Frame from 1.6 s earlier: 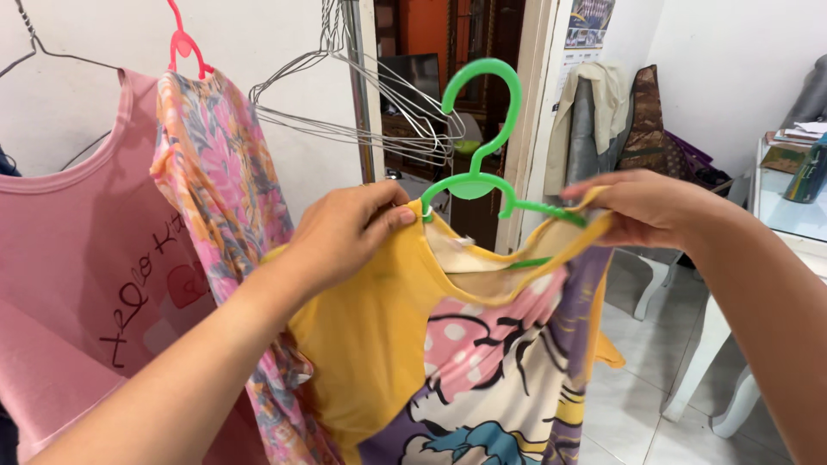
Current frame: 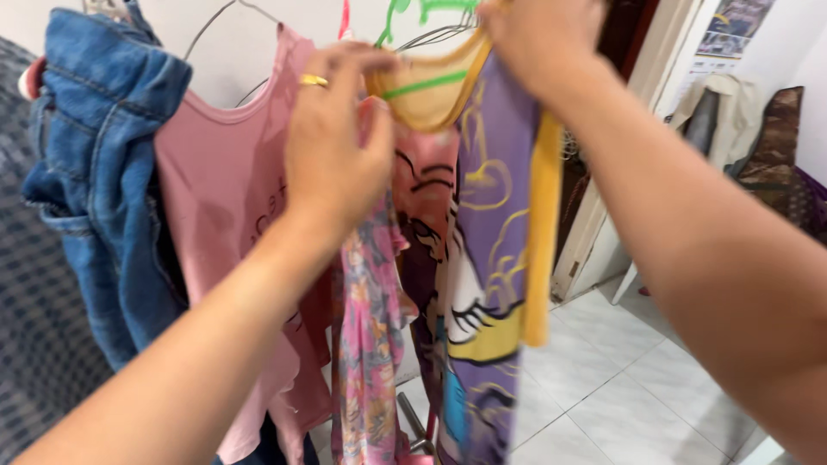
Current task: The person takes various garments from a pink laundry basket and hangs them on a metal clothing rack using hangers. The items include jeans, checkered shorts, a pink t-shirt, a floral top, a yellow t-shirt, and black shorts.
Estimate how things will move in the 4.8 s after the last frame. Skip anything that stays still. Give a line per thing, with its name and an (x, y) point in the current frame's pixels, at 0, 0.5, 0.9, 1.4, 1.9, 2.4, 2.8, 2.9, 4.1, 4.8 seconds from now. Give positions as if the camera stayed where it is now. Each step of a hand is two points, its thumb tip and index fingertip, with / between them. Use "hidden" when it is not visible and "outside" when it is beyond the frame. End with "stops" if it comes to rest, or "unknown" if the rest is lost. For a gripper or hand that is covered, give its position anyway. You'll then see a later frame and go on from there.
black shorts with cartoon print: hidden hidden outside outside (476, 462) (464, 463) (484, 452) (485, 451) (602, 414) (576, 339)
left hand: (374, 114)/(380, 71) (463, 308)/(484, 303) (444, 441)/(448, 398) outside outside outside outside outside (565, 369)/(554, 368) (479, 210)/(472, 204)

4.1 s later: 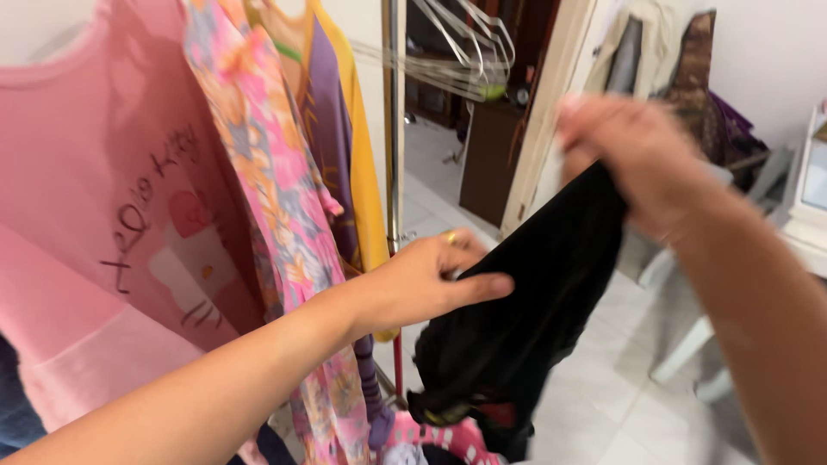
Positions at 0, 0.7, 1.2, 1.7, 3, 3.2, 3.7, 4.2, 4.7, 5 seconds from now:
black shorts with cartoon print: (523, 316) (506, 253) (504, 293) (455, 267) (401, 420) outside outside outside stops
bright pink garment: (411, 403) (411, 403) (411, 403) (411, 403) (411, 403) (411, 403) (411, 403) (417, 392) (391, 428) (375, 443)
pale pink garment: hidden hidden hidden hidden hidden hidden (449, 438) (449, 438) (449, 438) (429, 353)
pale lavender garment: (403, 456) (403, 456) (403, 456) (403, 456) (403, 456) (403, 456) (403, 456) (403, 456) (403, 456) (392, 356)
left hand: (494, 285)/(488, 289) (395, 132)/(388, 128) (421, 218)/(434, 212) (388, 207)/(379, 191) (317, 393)/(321, 373) outside/(316, 455) outside (366, 429)/(375, 425) (388, 382)/(393, 367) (383, 396)/(388, 384)
right hand: (571, 111)/(572, 142) (592, 162)/(609, 173) (613, 198)/(628, 194) (594, 188)/(590, 189) (513, 335)/(505, 334) (494, 443)/(487, 433) outside (431, 402)/(433, 389) (384, 427)/(382, 418) (448, 368)/(452, 360)

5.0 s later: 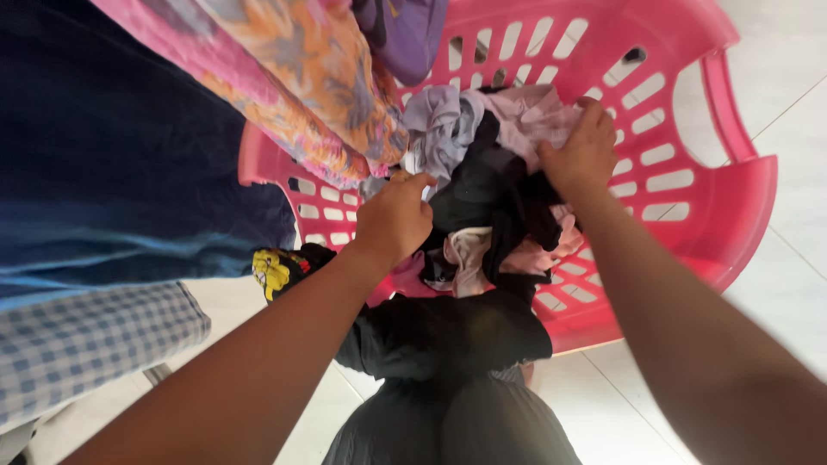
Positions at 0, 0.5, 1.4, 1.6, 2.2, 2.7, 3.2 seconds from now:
plain black garment: (491, 194) (491, 194) (504, 228) (527, 321) hidden hidden hidden
pale pink garment: (532, 119) (456, 221) (459, 324) hidden hidden hidden hidden
pale lavender garment: (437, 129) (398, 150) (404, 222) (404, 222) (404, 222) (404, 222) hidden
left hand: (421, 201)/(431, 176) (418, 233)/(421, 215) (425, 320)/(419, 225) (434, 367)/(419, 231) unknown
right hand: (558, 143)/(570, 129) (457, 235)/(451, 231) (494, 262)/(509, 262) (491, 341)/(503, 337) unknown

